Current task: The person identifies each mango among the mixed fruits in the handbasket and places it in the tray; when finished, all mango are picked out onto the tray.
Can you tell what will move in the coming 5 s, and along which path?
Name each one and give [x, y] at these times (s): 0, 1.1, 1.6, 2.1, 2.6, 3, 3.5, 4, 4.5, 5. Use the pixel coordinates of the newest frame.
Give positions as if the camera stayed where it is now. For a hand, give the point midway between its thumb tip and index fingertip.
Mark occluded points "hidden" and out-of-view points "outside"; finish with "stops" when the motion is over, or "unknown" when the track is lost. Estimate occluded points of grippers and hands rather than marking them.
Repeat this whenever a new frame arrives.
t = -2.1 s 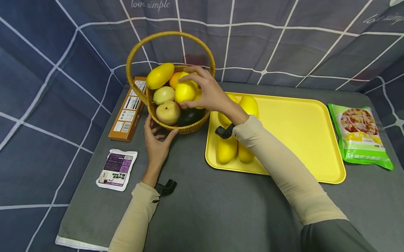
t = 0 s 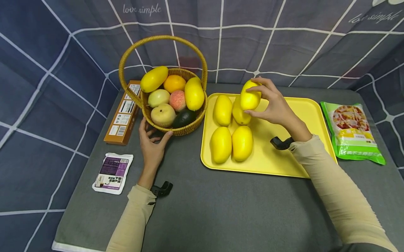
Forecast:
yellow mango: [251, 95] [264, 106] [261, 111] stops
right hand: [246, 101] [261, 110] [258, 115] [260, 113] [258, 111] [243, 107] [201, 107] [191, 104] [182, 101] [181, 97]

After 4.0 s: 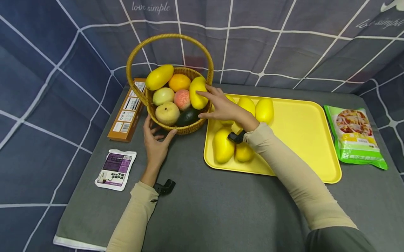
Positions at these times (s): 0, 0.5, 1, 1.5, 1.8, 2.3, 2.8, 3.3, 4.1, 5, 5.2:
yellow mango: [198, 92] [193, 89] [193, 89] [195, 90] [197, 91] [207, 100] [219, 109] [234, 115] [263, 132] [270, 144] [270, 144]
right hand: [196, 103] [188, 99] [186, 96] [188, 97] [192, 99] [202, 109] [215, 120] [230, 126] [260, 142] [268, 151] [268, 149]

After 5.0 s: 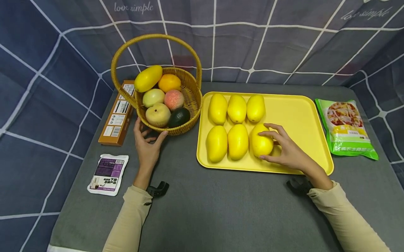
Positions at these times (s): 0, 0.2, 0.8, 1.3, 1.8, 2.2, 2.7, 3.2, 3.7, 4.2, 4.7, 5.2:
right hand: [260, 147] [260, 146] [262, 144] [259, 138] [213, 120] [194, 115] [174, 98] [157, 87] [147, 83] [141, 78] [135, 82] [139, 85]

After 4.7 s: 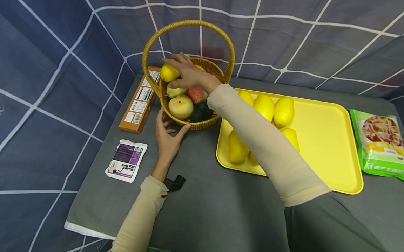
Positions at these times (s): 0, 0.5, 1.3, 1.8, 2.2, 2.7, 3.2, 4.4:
yellow mango: [172, 70] [175, 72] [180, 73] [187, 81] [196, 87] [209, 91] [228, 97] [296, 105]
right hand: [162, 70] [166, 74] [172, 78] [182, 88] [191, 96] [205, 101] [226, 108] [294, 114]

